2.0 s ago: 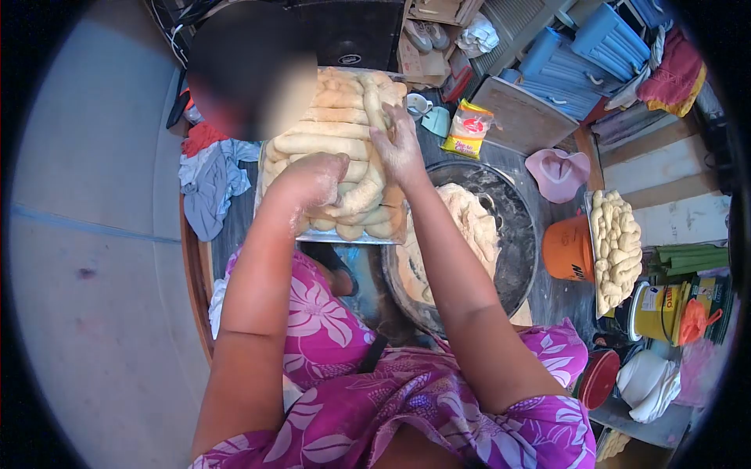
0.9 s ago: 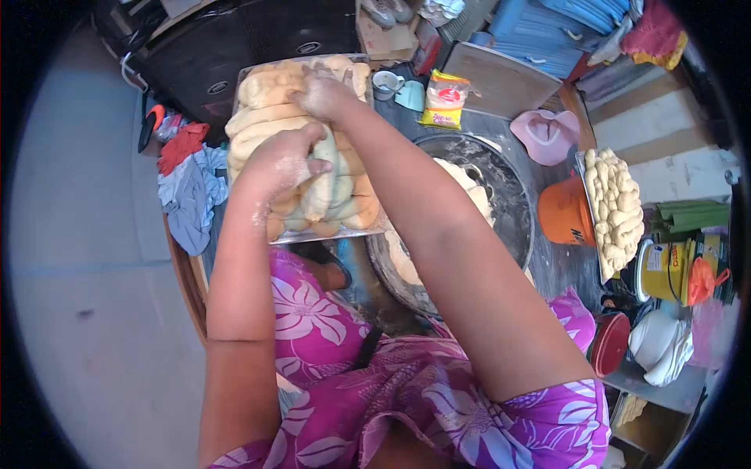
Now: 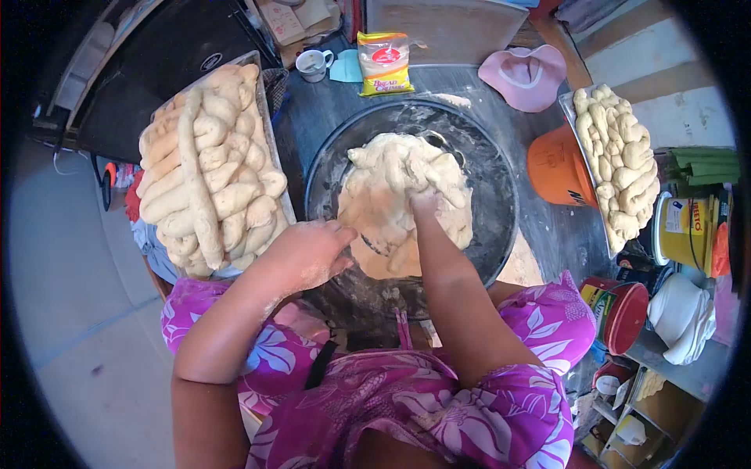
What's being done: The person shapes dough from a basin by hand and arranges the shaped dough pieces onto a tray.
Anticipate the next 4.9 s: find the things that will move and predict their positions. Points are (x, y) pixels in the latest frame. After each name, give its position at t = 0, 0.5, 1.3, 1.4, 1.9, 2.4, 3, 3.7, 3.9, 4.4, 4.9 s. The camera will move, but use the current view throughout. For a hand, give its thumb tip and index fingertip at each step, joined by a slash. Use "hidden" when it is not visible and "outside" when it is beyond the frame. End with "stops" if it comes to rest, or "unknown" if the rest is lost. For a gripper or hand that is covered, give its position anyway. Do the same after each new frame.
long dough rope: (420, 178) (420, 183) (428, 202) (436, 201) (460, 177) (549, 153) (406, 210) (384, 260) (362, 257) (377, 263) (399, 214)
left hand: (345, 264)/(350, 238) (358, 262)/(362, 237) (354, 260)/(356, 236) (359, 260)/(361, 237) (429, 195)/(423, 171) (379, 184)/(379, 176) (351, 242)/(350, 239) (366, 255)/(377, 251) (354, 239)/(360, 231) (363, 263)/(359, 248) (398, 202)/(388, 186)
right hand: (407, 190)/(434, 187) (407, 187)/(416, 178) (418, 185)/(414, 184) (425, 184)/(420, 183) (490, 224)/(470, 210) (646, 214)/(614, 168) (448, 201)/(459, 195) (387, 274)/(397, 256) (362, 268)/(363, 260) (389, 268)/(383, 245) (391, 218)/(385, 201)

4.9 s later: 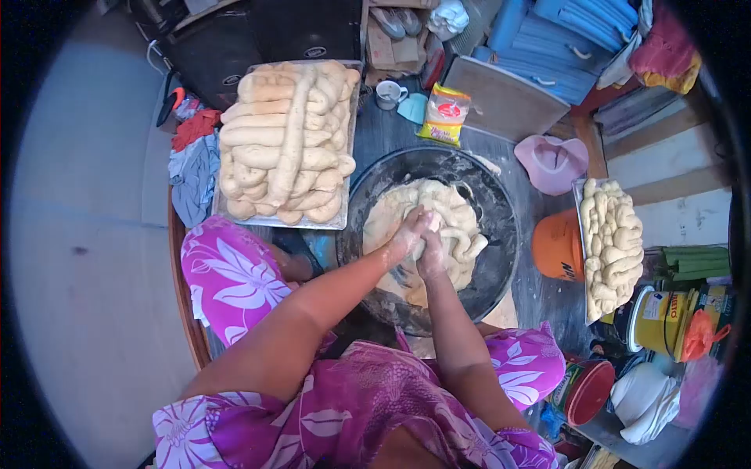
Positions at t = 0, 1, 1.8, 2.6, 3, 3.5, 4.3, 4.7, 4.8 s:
long dough rope: (425, 232) (296, 143) (296, 135) stops
long dough rope: hidden hidden (420, 233) (407, 245) (384, 273) (452, 243) (318, 162) (215, 202) (186, 182)
left hand: (431, 219)/(424, 208) (280, 166)/(272, 142) (389, 266)/(397, 244) (386, 274)/(392, 255) (373, 288)/(383, 260) (448, 280)/(449, 251) (163, 36)/(181, 8) (52, 187)/(64, 166) (44, 208)/(51, 191)
right hand: (423, 229)/(420, 216) (276, 91)/(302, 66) (415, 246)/(424, 225) (402, 279)/(406, 277) (375, 283)/(377, 276) (472, 216)/(461, 206) (386, 285)/(389, 273) (391, 230)/(394, 221) (381, 186)/(386, 176)

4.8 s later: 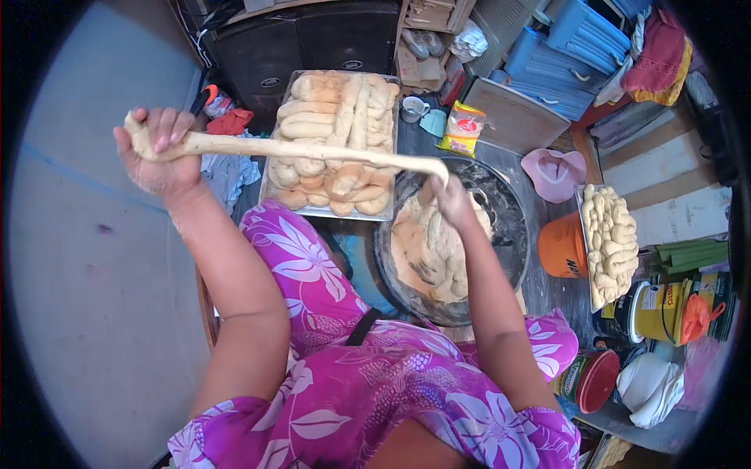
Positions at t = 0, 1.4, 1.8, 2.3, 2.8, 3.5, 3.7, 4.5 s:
long dough rope: (287, 149) (405, 267) (418, 231) (464, 139) (318, 192) (303, 140) (317, 127) (317, 114)
left hand: (117, 135)/(138, 117) (416, 280)/(416, 262) (430, 251)/(425, 228) (525, 54)/(516, 50) (196, 128)/(231, 106) (275, 73)/(290, 72) (318, 79)/(304, 71) (417, 214)/(431, 193)
right hand: (432, 180)/(432, 173) (396, 248)/(408, 238) (420, 227)/(419, 220) (427, 237)/(434, 230) (416, 110)/(410, 95) (313, 143)/(313, 127) (330, 158)/(330, 133) (454, 255)/(460, 250)

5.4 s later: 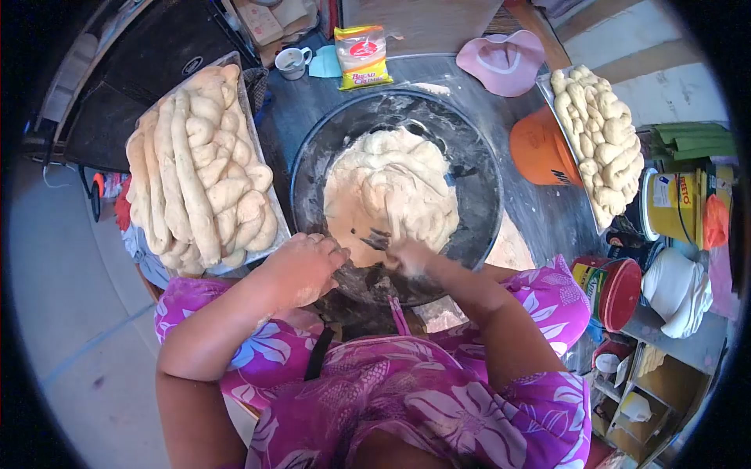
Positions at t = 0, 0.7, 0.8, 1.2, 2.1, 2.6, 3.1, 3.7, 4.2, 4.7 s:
long dough rope: (395, 240) (429, 157) (432, 140) (360, 185) (368, 209) (377, 204) (418, 234) (384, 159) (145, 244) (118, 261)
left hand: (332, 283)/(345, 252) (419, 250)/(414, 220) (421, 228)/(413, 213) (398, 165)/(397, 174) (350, 218)/(345, 200) (367, 219)/(362, 204) (400, 185)/(419, 170) unknown
right hand: (394, 261)/(393, 255) (531, 210)/(555, 179) (543, 144)/(560, 125) (391, 214)/(389, 209) (388, 199)/(382, 188) (390, 212)/(382, 185) (428, 161)/(436, 129) (339, 228)/(360, 182) (298, 228)/(300, 214) (166, 217)/(146, 186)

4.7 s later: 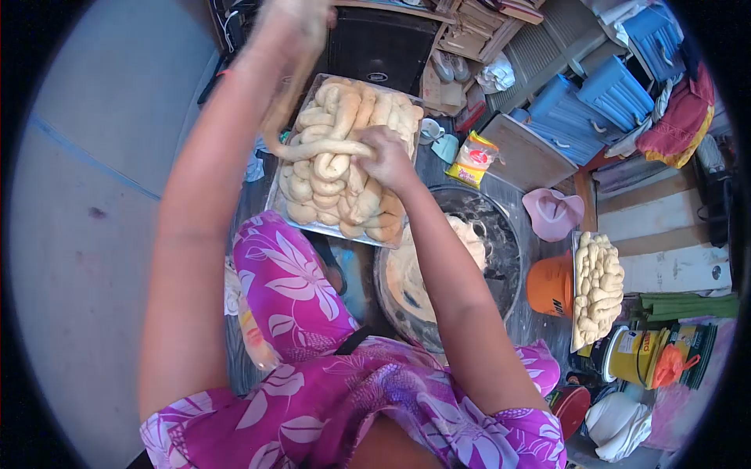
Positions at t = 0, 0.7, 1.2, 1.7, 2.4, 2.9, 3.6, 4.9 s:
long dough rope: (287, 147) (346, 144) (356, 148) (368, 152) (351, 152) stops
long dough rope: hidden hidden hidden hidden (450, 250) (444, 225) (541, 216) (423, 261)
left hand: outside (312, 124)/(297, 122) (296, 116)/(296, 109) (349, 130)/(341, 109) (437, 234)/(443, 215) (408, 292)/(407, 281) (513, 254)/(516, 227) (409, 250)/(404, 243)
right hand: (358, 161)/(362, 130) (376, 176)/(398, 149) (400, 182)/(412, 150) (404, 171)/(406, 147) (437, 255)/(449, 247) (427, 227)/(433, 215) (549, 212)/(548, 208) (427, 256)/(426, 247)

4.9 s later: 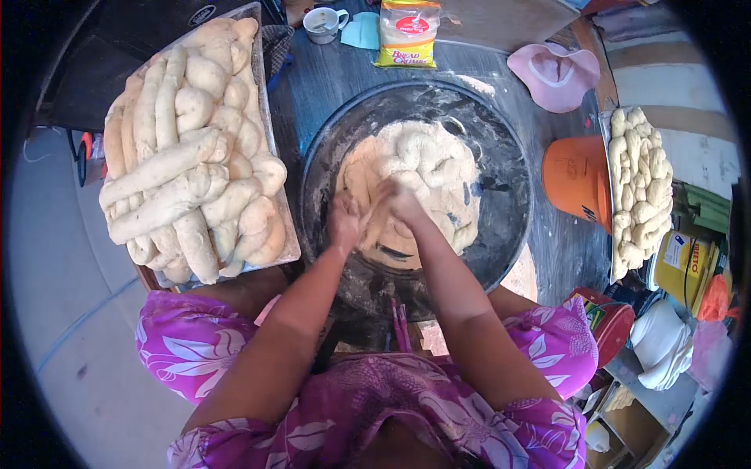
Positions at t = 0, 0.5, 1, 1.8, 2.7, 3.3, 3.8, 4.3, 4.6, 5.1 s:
long dough rope: (375, 217) (397, 201) (463, 278) (234, 158) (170, 103) (181, 99) (144, 125) stops
thick dough piece: hidden hidden hidden hidden hidden hidden (450, 240) (394, 190) (409, 216) (426, 198)
left hand: (356, 201)/(347, 192) (400, 193)/(399, 182) (571, 289)/(560, 177) unknown
right hand: (384, 198)/(380, 186) (386, 231)/(390, 194) (595, 367)/(638, 228) (440, 243)/(431, 237) (123, 160)/(127, 107) (170, 112)/(180, 84) (447, 223)/(452, 217) (396, 203)/(390, 184) (421, 235)/(422, 212) (428, 198)/(421, 177)

